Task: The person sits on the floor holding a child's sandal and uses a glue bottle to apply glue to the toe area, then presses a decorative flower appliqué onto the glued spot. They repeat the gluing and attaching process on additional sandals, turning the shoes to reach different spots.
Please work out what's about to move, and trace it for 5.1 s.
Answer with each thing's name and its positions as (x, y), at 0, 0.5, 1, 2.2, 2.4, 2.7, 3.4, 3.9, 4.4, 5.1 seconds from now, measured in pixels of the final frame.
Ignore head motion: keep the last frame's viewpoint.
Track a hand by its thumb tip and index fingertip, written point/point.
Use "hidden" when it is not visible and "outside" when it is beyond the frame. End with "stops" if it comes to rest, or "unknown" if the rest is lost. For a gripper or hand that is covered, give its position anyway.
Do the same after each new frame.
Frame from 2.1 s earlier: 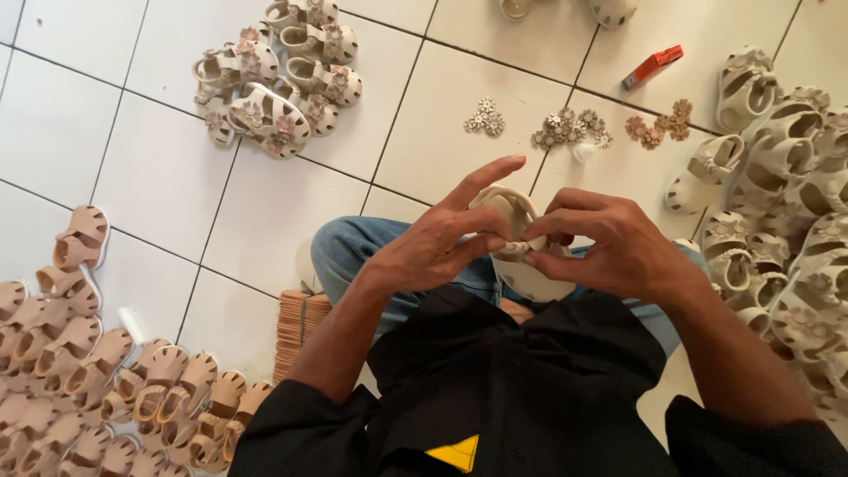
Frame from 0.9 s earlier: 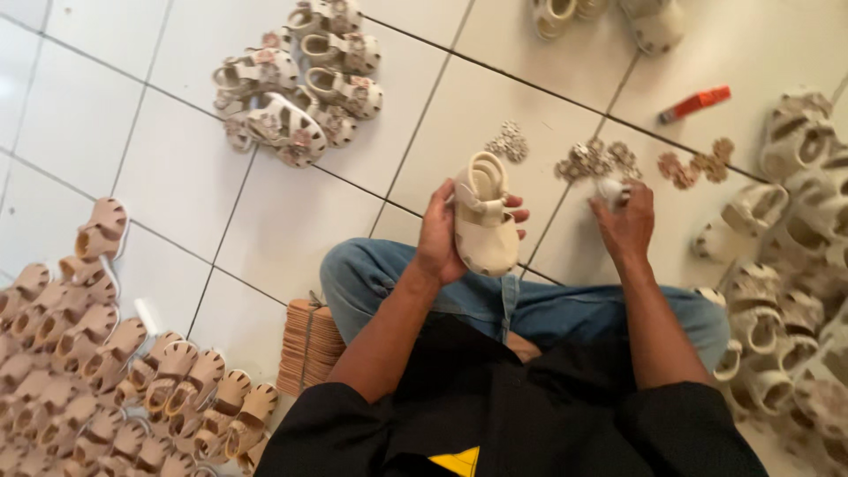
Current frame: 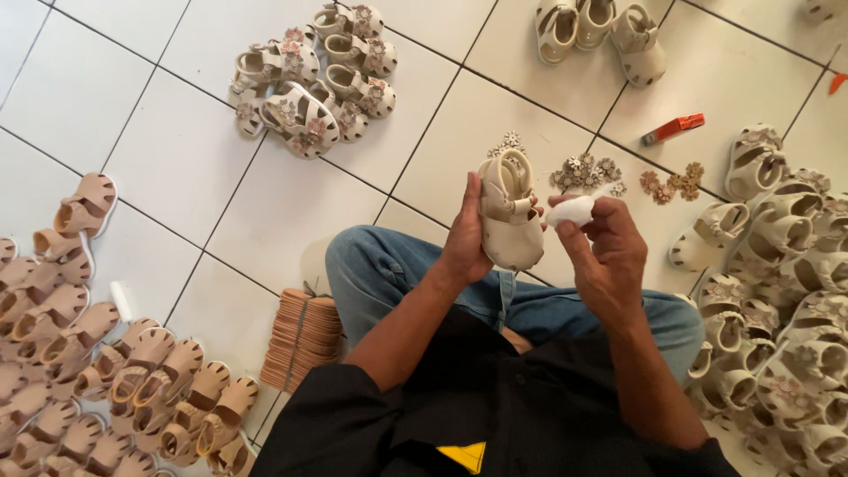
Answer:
cream child's sandal: (510, 212) (506, 207) (498, 202) (495, 201) stops
white glue bottle: (571, 212) (587, 229) (608, 295) (581, 291) (580, 292) (582, 294) (584, 299) stops
left hand: (468, 177)/(521, 180) (465, 177)/(519, 178) (461, 175)/(516, 186) (455, 180)/(498, 174) (456, 180)/(499, 176) (456, 181)/(500, 178) (456, 184)/(500, 182) stops
right hand: (564, 224)/(572, 205) (580, 244)/(587, 223) (602, 293)/(617, 281) (569, 294)/(580, 278) stops

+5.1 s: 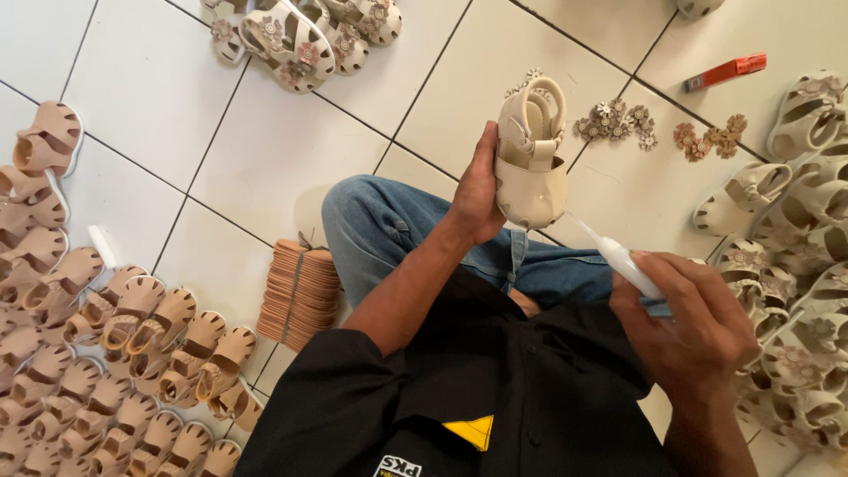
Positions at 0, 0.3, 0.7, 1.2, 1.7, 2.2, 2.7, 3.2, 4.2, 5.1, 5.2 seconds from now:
cream child's sandal: (531, 155) (533, 155) (519, 146) (527, 111) (532, 93) (536, 116) (527, 146) (524, 172) (526, 176) (540, 199) (542, 208)
white glue bottle: (627, 266) (622, 265) (637, 243) (573, 98) (556, 79) stops
taupe flower appliqué: hidden hidden hidden hidden hidden hidden (618, 176) (577, 223) (538, 215) (535, 237) (531, 245)
left hand: (490, 126)/(542, 130) (491, 125)/(544, 129) (481, 118)/(533, 123) (495, 77)/(550, 79) (507, 56)/(556, 63) (506, 83)/(557, 86) (497, 114)/(550, 119) (487, 142)/(536, 150) (487, 149)/(530, 151) (514, 157)/(549, 173) (524, 161)/(557, 183)
right hand: (623, 266)/(642, 251) (619, 269)/(638, 250) (648, 249)/(673, 228) (583, 82)/(598, 76) (608, 75)/(626, 58) (652, 116)/(656, 117) (646, 176)/(625, 165) (588, 228)/(585, 217) (546, 221)/(552, 226) (546, 245)/(541, 228) (533, 250)/(533, 251)

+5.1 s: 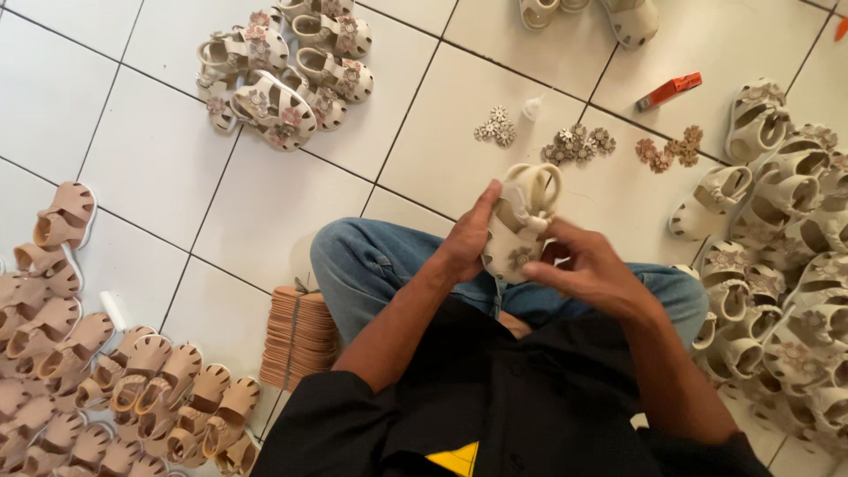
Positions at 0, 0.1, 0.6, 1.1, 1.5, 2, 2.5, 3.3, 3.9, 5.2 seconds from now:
cream child's sandal: (521, 223) (524, 231) (526, 232) (529, 233) (526, 238) (529, 242) (513, 210) (477, 175) (469, 132) (478, 156)
white glue bottle: (531, 110) (531, 110) (531, 110) (531, 110) (531, 110) (531, 110) (531, 110) (531, 110) (531, 110) (582, 171)
taupe flower appliqué: (519, 260) (518, 268) (514, 267) (516, 270) (512, 271) (517, 278) (526, 247) (491, 202) (477, 172) (505, 173)
left hand: (491, 186)/(528, 197) (501, 189)/(537, 206) (507, 187)/(539, 208) (508, 189)/(535, 210) (506, 193)/(531, 213) (513, 196)/(534, 214) (471, 189)/(490, 180) (439, 155)/(483, 154) (439, 109)/(472, 116) (452, 131)/(462, 131)
right hand: (530, 266)/(524, 250) (520, 272)/(521, 273) (517, 275)/(518, 275) (517, 272)/(515, 272) (519, 284)/(515, 278) (522, 289)/(518, 282) (518, 257)/(548, 221) (558, 170)/(570, 160) (485, 156)/(483, 136) (572, 153)/(574, 138)

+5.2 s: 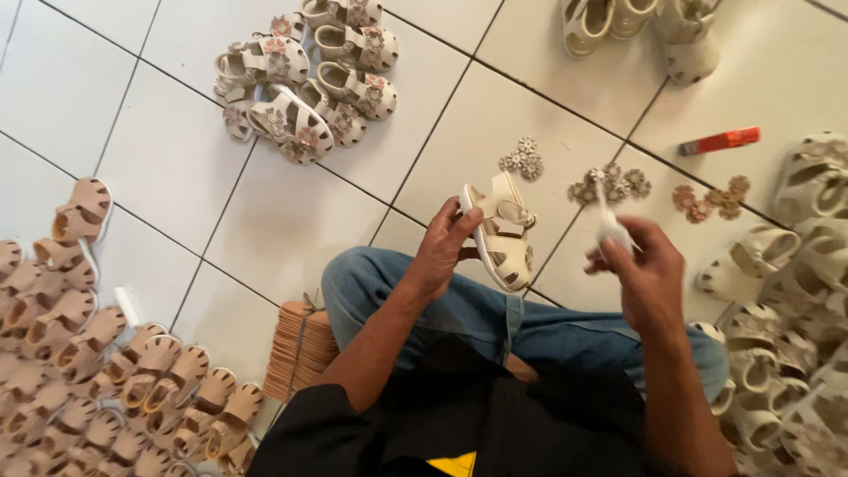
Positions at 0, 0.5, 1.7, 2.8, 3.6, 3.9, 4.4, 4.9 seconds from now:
cream child's sandal: (501, 233) (489, 312) (474, 342) (475, 348) (478, 345) (474, 328) (466, 257) (470, 240)
white glue bottle: (612, 231) (614, 336) (597, 352) (597, 359) (596, 359) (599, 349) (570, 187) (546, 144)
taupe flower appliqué: (529, 257) hidden hidden hidden hidden hidden (495, 283) (497, 266)
left hand: (475, 209)/(486, 199) (468, 295)/(475, 271) (451, 325)/(464, 295) (452, 329)/(464, 301) (457, 324)/(468, 300) (452, 306)/(462, 286) (441, 237)/(451, 222) (449, 217)/(461, 208)
right hand: (604, 242)/(609, 222) (592, 385)/(610, 379) (564, 408)/(578, 400) (565, 413)/(579, 404) (574, 410)/(587, 406) (578, 392)/(595, 381) (559, 191)/(574, 185) (547, 140)/(563, 117)

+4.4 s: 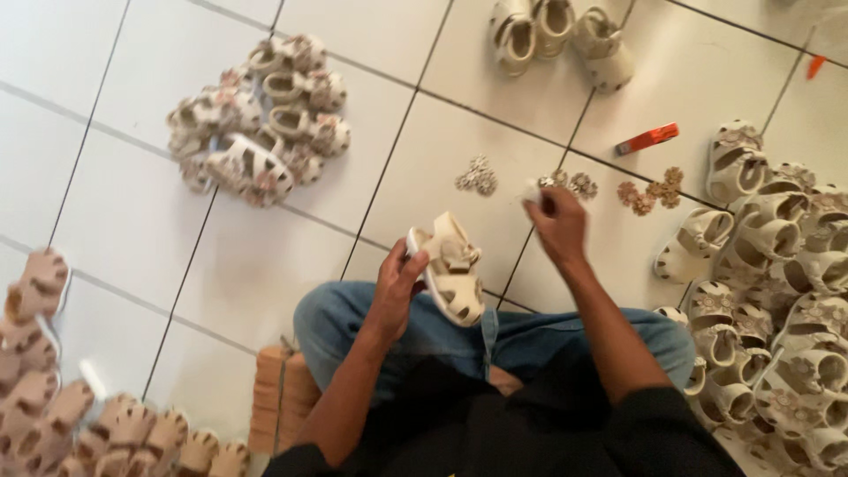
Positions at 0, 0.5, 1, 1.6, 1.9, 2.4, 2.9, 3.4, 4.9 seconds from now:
cream child's sandal: (448, 269) (449, 252) (459, 268) (474, 303) (488, 326) (486, 346) (488, 344) (491, 354) (503, 405)
white glue bottle: (535, 193) (507, 157) (499, 159) stops
taupe flower appliqué: (478, 290) (478, 273) (488, 290) (505, 327) hidden hidden hidden hidden hidden
taupe flower appliqué: hidden hidden (566, 183) (568, 240) (545, 313) (500, 331) (506, 328) (511, 341) (522, 407)
left hand: (422, 254)/(429, 238) (427, 234)/(437, 224) (436, 250)/(445, 236) (449, 284)/(462, 269) (465, 309)/(472, 289) (468, 334)/(471, 302) (473, 333)/(472, 301) (478, 337)/(481, 308) (498, 407)/(487, 354)
right hand: (525, 198)/(537, 190) (506, 153)/(517, 131) (554, 172)/(563, 171) (580, 242)/(574, 234) (560, 319)/(554, 306) (513, 335)/(520, 330) (517, 326)/(522, 325) (528, 352)/(519, 324) (529, 408)/(520, 392)

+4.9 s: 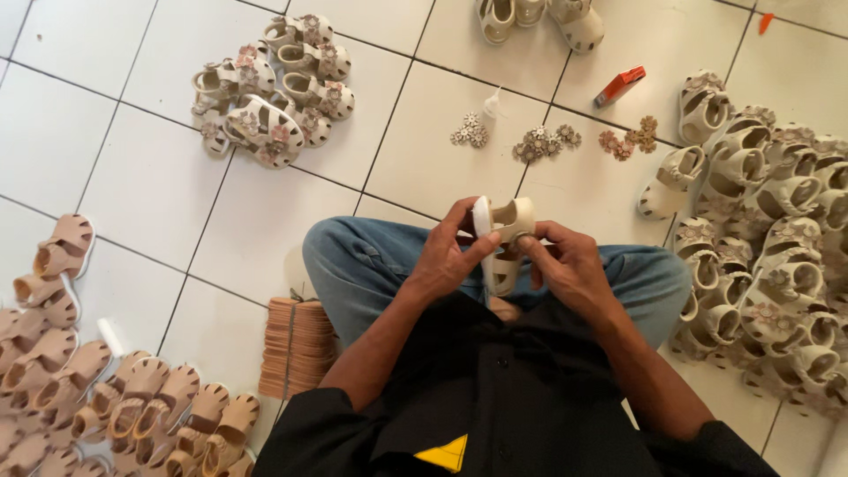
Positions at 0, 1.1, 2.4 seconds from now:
cream child's sandal: (502, 244) (446, 116) (426, 147)
white glue bottle: (492, 106) (492, 106) (582, 206)
taupe flower appliqué: hidden (457, 139) (431, 178)
taupe flower appliqué: (519, 244) (426, 104) (397, 138)
left hand: (497, 239)/(486, 204) (410, 94)/(454, 90) (391, 132)/(423, 129)
right hand: (525, 240)/(517, 234) (477, 79)/(499, 47) (550, 190)/(561, 167)

